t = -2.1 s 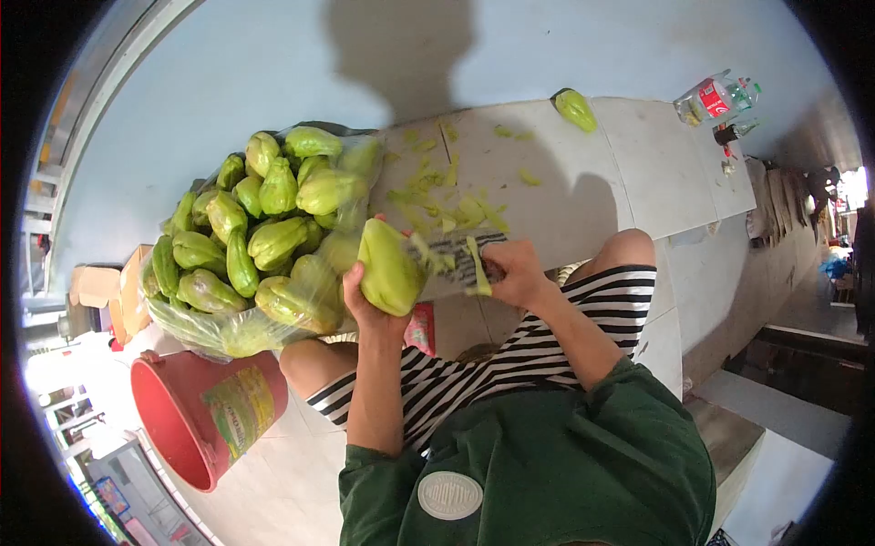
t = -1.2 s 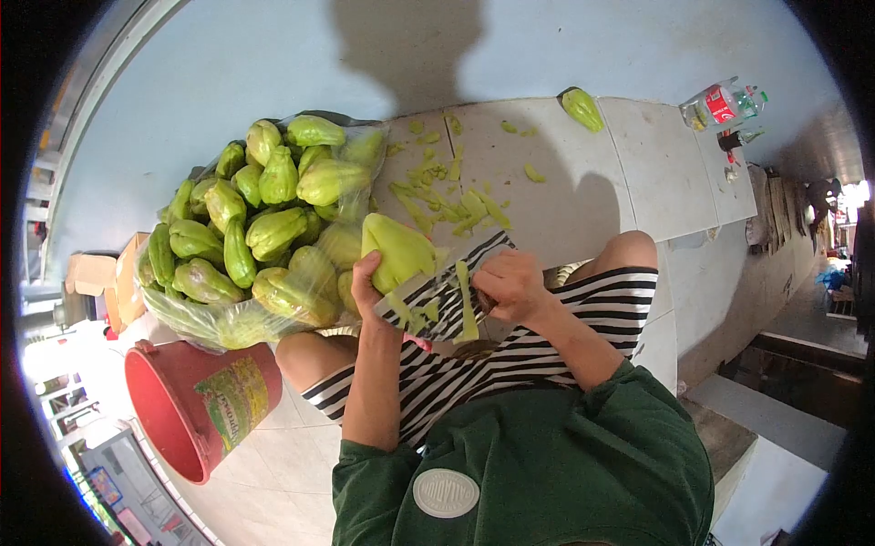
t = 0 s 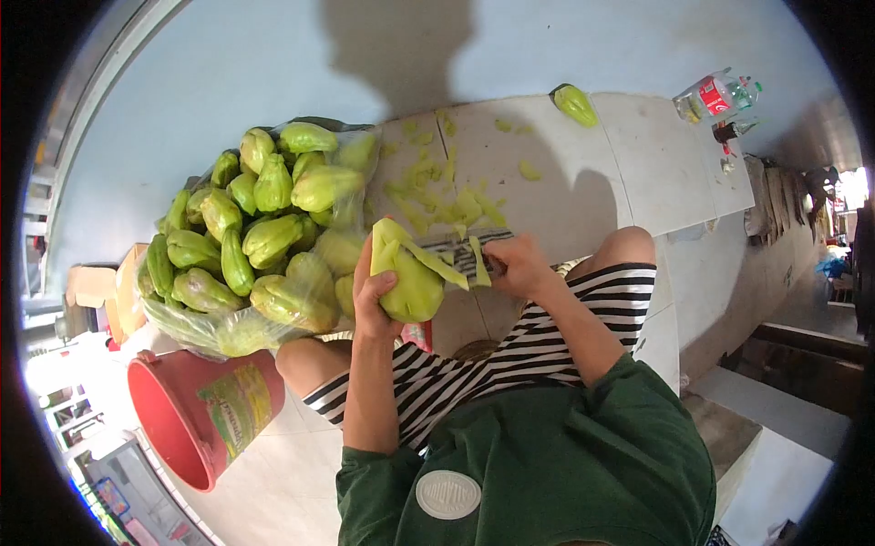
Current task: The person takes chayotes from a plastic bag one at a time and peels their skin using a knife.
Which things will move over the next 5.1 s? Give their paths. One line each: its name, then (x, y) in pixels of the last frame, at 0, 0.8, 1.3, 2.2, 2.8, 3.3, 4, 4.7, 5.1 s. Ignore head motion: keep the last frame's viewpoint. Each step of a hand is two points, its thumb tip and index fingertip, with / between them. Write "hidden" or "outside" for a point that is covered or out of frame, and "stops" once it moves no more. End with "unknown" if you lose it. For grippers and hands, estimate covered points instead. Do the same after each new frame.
pale green peeled chayote: (405, 276) (414, 275) (398, 251) (401, 254) (402, 262) (411, 253) (407, 264) (403, 251) (398, 251)
wide-bladed steel knife: (458, 259) (462, 213) (442, 292) (444, 288) (452, 267) (443, 286) (473, 229) (437, 297) (438, 288)
left hand: (391, 278)/(395, 221) (388, 285)/(411, 215) (369, 253)/(398, 227) (375, 257)/(396, 233) (378, 265)/(402, 236) (389, 272)/(411, 240) (377, 273)/(406, 219) (367, 251)/(407, 224) (362, 256)/(398, 222)
right hand: (487, 278)/(495, 265) (483, 244)/(495, 238) (470, 296)/(477, 287) (474, 292)/(485, 279) (480, 282)/(493, 271) (480, 294)/(491, 284) (473, 252)/(481, 243) (466, 298)/(472, 288) (467, 295)/(479, 286)

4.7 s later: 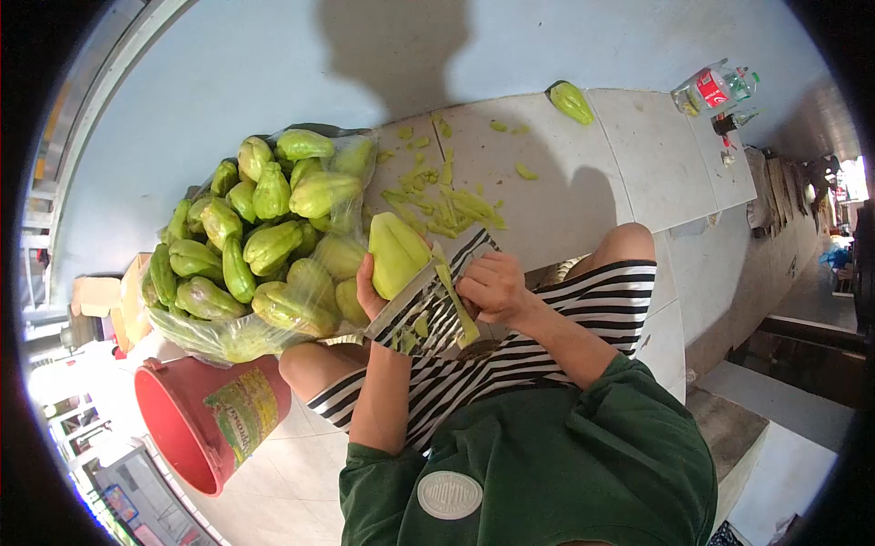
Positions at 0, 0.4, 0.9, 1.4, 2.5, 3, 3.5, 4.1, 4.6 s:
pale green peeled chayote: (399, 255) (394, 255) (401, 271) (413, 276) (391, 262) (400, 260) (408, 278) (398, 268) (384, 256)
wide-bladed steel knife: (435, 300) (436, 291) (447, 260) (448, 239) (442, 279) (440, 285) (444, 261) (456, 223) (435, 292)
left hand: (364, 257)/(402, 228) (358, 262)/(393, 227) (368, 268)/(399, 234) (375, 272)/(413, 236) (361, 260)/(396, 240) (369, 263)/(402, 242) (376, 265)/(404, 243) (362, 263)/(399, 233) (352, 262)/(390, 236)
right hand: (463, 300)/(469, 290) (465, 298)/(475, 288) (473, 280)/(483, 270) (472, 264)/(486, 252) (471, 289)/(475, 280) (470, 296)/(483, 283) (466, 284)/(481, 271) (474, 253)/(488, 249) (467, 300)/(472, 287)

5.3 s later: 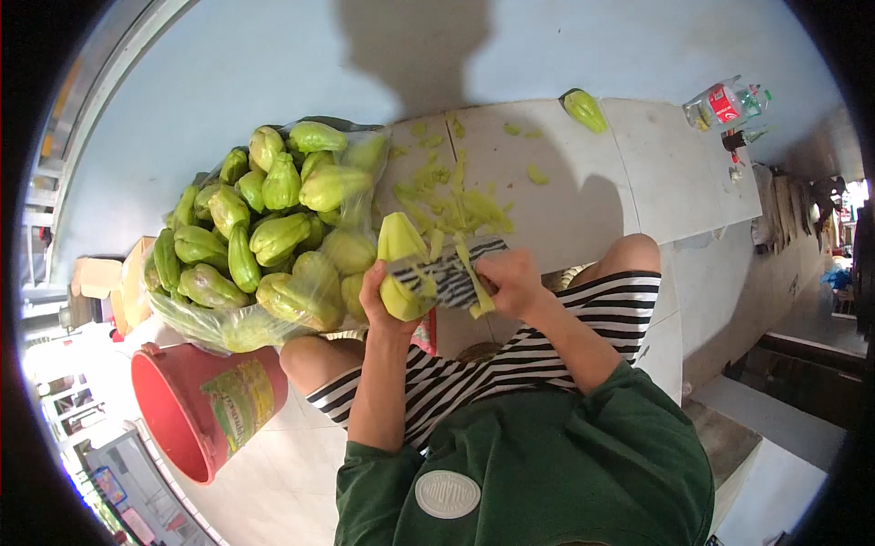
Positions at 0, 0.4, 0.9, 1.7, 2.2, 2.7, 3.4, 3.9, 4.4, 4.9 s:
pale green peeled chayote: (405, 263) (411, 255) (416, 280) (421, 263) (408, 256) (410, 260) (419, 274) (423, 277) (441, 267) (417, 251)
wide-bladed steel knife: (448, 274) (442, 285) (449, 264) (476, 240) (445, 304) (442, 312) (453, 264) (467, 228) (487, 205) (464, 281)
left hand: (374, 264)/(409, 241) (384, 274)/(414, 245) (385, 271)/(421, 241) (383, 253)/(426, 233) (372, 258)/(420, 227) (376, 261)/(427, 229) (384, 269)/(432, 235) (388, 269)/(439, 237) (386, 256)/(425, 233) (386, 244)/(410, 233)
right hand: (479, 289)/(485, 278) (470, 299)/(486, 281) (475, 279)/(485, 270) (488, 268)/(500, 262) (479, 307)/(484, 299) (477, 315)/(485, 304) (480, 284)/(487, 276) (487, 259)/(496, 246) (491, 243)/(503, 246) (493, 283)/(500, 276)

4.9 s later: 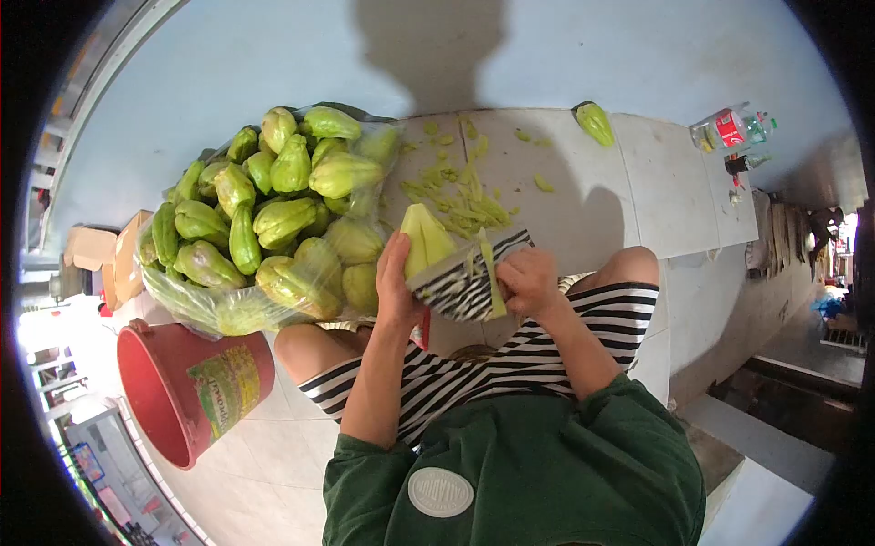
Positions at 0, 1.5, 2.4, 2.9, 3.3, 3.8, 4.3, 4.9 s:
wide-bladed steel knife: (470, 278) (462, 276) (463, 259) (476, 242) (504, 209) (462, 276) (457, 276) (461, 260)
left hand: (397, 235)/(420, 227) (404, 237)/(416, 221) (399, 234)/(410, 218) (402, 236)/(417, 220) (393, 229)/(438, 217) (385, 232)/(423, 223) (390, 234)/(419, 225) (400, 239)/(417, 219)
right hand: (499, 283)/(507, 277) (485, 289)/(496, 281) (488, 277)/(495, 269) (487, 272)/(500, 264) (500, 247)/(516, 257) (489, 293)/(499, 282) (486, 295)/(492, 282) (485, 284)/(492, 269)

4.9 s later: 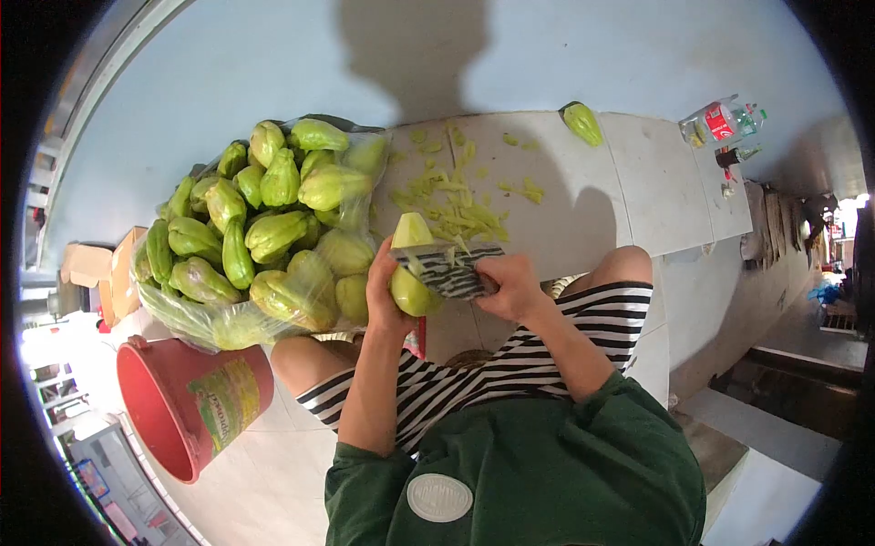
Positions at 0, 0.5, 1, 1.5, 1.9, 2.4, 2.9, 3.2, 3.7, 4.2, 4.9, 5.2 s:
pale green peeled chayote: (414, 269) (398, 261) (400, 265) (408, 266) (412, 273) (410, 260) (419, 251) (421, 246) (425, 269) (412, 260) (425, 253) (428, 251)
wide-bladed steel knife: (451, 268) (466, 228) (452, 285) (449, 300) (449, 285) (470, 217) (454, 287) (454, 274) (468, 230) (488, 213) (487, 221) (493, 219)
left hand: (388, 251)/(405, 229) (363, 254)/(410, 227) (363, 259)/(412, 229) (371, 260)/(419, 233) (373, 263)/(421, 242) (365, 251)/(411, 229) (389, 247)/(414, 235) (398, 248)/(421, 233) (399, 250)/(416, 234) (372, 243)/(412, 233) (428, 239)/(418, 233) (442, 243)/(409, 235)
right hand: (475, 291)/(482, 276) (485, 264)/(494, 257) (479, 302)/(489, 288) (481, 307)/(491, 295) (473, 293)/(486, 283) (483, 256)/(500, 257) (481, 293)/(488, 285) (485, 283)/(490, 273) (487, 253)/(496, 245) (496, 256)/(513, 261) (502, 258)/(510, 243) (509, 256)/(511, 236)

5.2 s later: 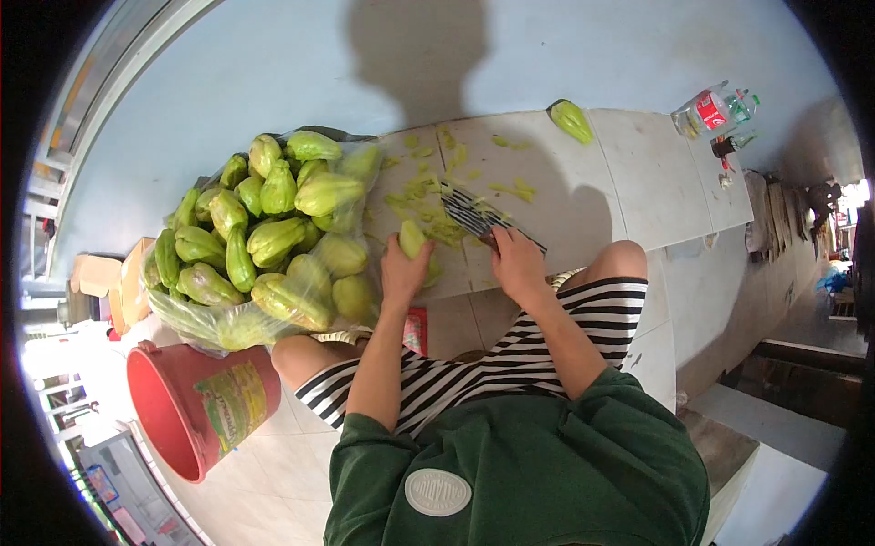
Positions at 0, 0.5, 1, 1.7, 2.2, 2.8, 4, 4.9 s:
pale green peeled chayote: (420, 251) (421, 247) (422, 250) (528, 167) (541, 122) stops
wide-bladed steel knife: (480, 217) (460, 224) (464, 225) (603, 133) (622, 119) (636, 125) (493, 244) (453, 267)
green chayote: (570, 121) (570, 121) (570, 121) (570, 121) (570, 121) (571, 113) (435, 218) (414, 237)
left hand: (431, 242)/(401, 236) (435, 247)/(400, 229) (417, 233)/(418, 232) (534, 153)/(521, 159) (553, 111)/(521, 114) (586, 121)/(588, 107) (413, 196)/(441, 196) (383, 226)/(412, 219)
right hand: (496, 253)/(498, 233) (484, 258)/(486, 240) (477, 260)/(484, 249) (598, 168)/(603, 168) (619, 151)/(624, 152) (633, 156)/(637, 156) (517, 259)/(527, 254) (479, 279)/(487, 270)

